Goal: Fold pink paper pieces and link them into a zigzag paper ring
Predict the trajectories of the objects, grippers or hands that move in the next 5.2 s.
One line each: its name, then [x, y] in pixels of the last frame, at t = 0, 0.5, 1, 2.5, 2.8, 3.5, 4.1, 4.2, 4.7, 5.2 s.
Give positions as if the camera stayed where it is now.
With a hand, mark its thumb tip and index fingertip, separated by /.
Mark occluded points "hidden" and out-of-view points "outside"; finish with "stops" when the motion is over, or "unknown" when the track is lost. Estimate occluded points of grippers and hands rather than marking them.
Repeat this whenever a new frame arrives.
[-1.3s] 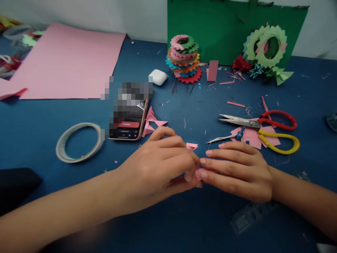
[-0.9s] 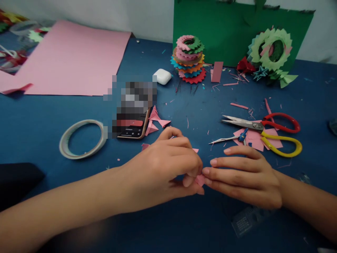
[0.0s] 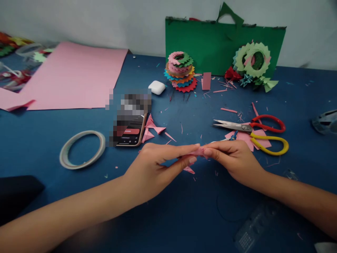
pink zigzag paper ring: [196, 153] [195, 152] [194, 173] [191, 159] [194, 154] [193, 156] [192, 162] stops
left hand: [192, 160]/[202, 148] [195, 156]/[199, 141] [197, 162]/[195, 161] unknown
right hand: [204, 152]/[196, 152] [206, 149]/[196, 149] [201, 160]/[200, 167] [208, 147]/[203, 143] [207, 153]/[205, 149] [204, 152]/[209, 148] [202, 157]/[204, 155] [201, 159]/[204, 156] [202, 155]/[218, 157] [202, 157]/[218, 161]

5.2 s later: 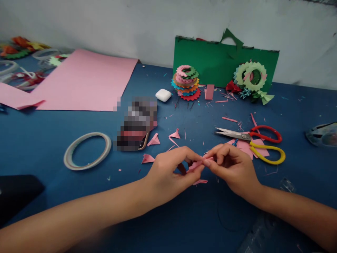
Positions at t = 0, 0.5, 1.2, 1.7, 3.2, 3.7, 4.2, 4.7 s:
pink zigzag paper ring: [196, 169] [197, 170] [201, 165] [204, 166] [202, 166] [203, 168] [197, 169] [198, 173]
left hand: [200, 167]/[201, 165] [202, 168]/[203, 166] [200, 160]/[204, 156] [203, 165]/[208, 156] [199, 164]/[207, 159] [198, 165]/[208, 163] [197, 192]/[213, 210] [198, 196]/[197, 213]
right hand: [206, 162]/[220, 167] [204, 163]/[215, 160] [206, 157]/[210, 156] [211, 156]/[216, 157] [207, 160]/[208, 153] [210, 161]/[206, 160] [219, 191]/[203, 194] [223, 188]/[209, 191]

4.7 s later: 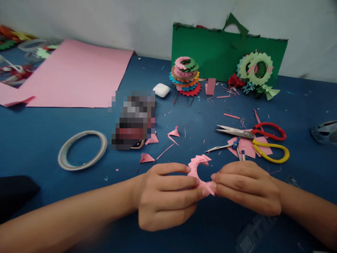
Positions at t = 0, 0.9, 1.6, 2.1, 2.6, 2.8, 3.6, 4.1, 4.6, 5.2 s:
left hand: [198, 199]/[197, 217] [201, 189]/[201, 196] [198, 188]/[201, 196] [202, 188]/[204, 193] [200, 189]/[204, 196] [201, 190]/[203, 196] [201, 190]/[202, 200] [199, 193]/[202, 198] [200, 193]/[203, 199] [204, 193]/[207, 198]
right hand: [225, 191]/[211, 194] [214, 194]/[209, 197] [211, 191]/[210, 199] [219, 192]/[209, 190] [215, 200]/[210, 195] [214, 201]/[208, 195] [215, 203]/[209, 198] [212, 193]/[207, 197] [215, 199]/[210, 200] [217, 188]/[211, 201]

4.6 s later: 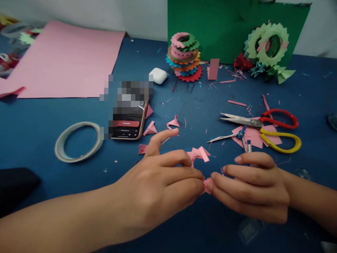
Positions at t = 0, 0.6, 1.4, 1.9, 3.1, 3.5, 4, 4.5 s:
pink zigzag paper ring: [199, 162] [200, 159] [198, 162] [200, 165] [197, 164] [197, 165] [196, 171] [195, 168]
left hand: [201, 185]/[205, 192] [206, 186]/[209, 191] [202, 189]/[207, 196] [202, 187]/[207, 196] [194, 183]/[197, 197] [195, 189]/[199, 196] [187, 221]/[203, 207] [176, 218]/[201, 201]
right hand: [218, 192]/[212, 192] [220, 180]/[214, 193] [214, 184]/[209, 191] [219, 194]/[213, 197] [231, 210]/[214, 199] [228, 213]/[212, 205] [231, 209]/[210, 198] [245, 200]/[209, 206]

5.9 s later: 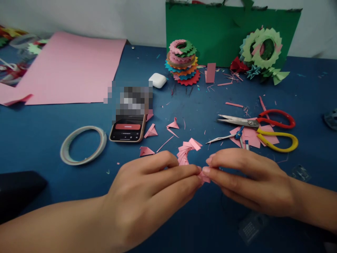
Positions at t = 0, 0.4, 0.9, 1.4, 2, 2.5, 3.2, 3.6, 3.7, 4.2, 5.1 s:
pink zigzag paper ring: [190, 157] [190, 158] [191, 159] [191, 160] [188, 157] [186, 158] [192, 162] [192, 159] [192, 159] [194, 162] [207, 173]
left hand: [198, 181]/[202, 179] [189, 186]/[200, 179] [182, 202]/[201, 184] [187, 205]/[202, 185] [183, 201]/[199, 182] [186, 200]/[201, 185] [190, 201]/[203, 193] [193, 200]/[202, 189] [189, 196]/[202, 185] [188, 202]/[204, 188] [201, 172]/[209, 171]
right hand: [223, 183]/[206, 174] [220, 183]/[208, 178] [211, 177]/[203, 168] [211, 174]/[204, 175] [206, 174]/[204, 171] [213, 171]/[208, 173] [214, 172]/[211, 176] [211, 169]/[209, 170] [211, 168]/[210, 159] [213, 170]/[213, 164] [210, 180]/[202, 174]

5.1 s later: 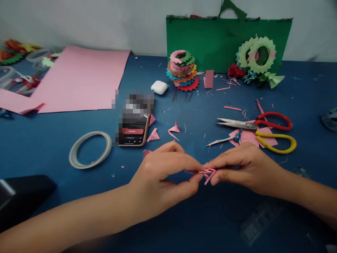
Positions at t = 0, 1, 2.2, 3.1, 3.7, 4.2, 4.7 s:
pink zigzag paper ring: [206, 174] [205, 176] [202, 179] [201, 172] [201, 174] [202, 173] [203, 181]
left hand: [201, 173]/[208, 172] [201, 172]/[203, 164] [201, 174]/[203, 167] [197, 171]/[199, 164] [198, 174]/[199, 165] [199, 175]/[200, 162] [199, 177]/[201, 165]
right hand: [210, 181]/[202, 176] [202, 169]/[202, 177] [200, 174]/[197, 176] [199, 168]/[196, 177] [198, 171]/[195, 177] [198, 173]/[194, 172] [200, 170]/[200, 175]

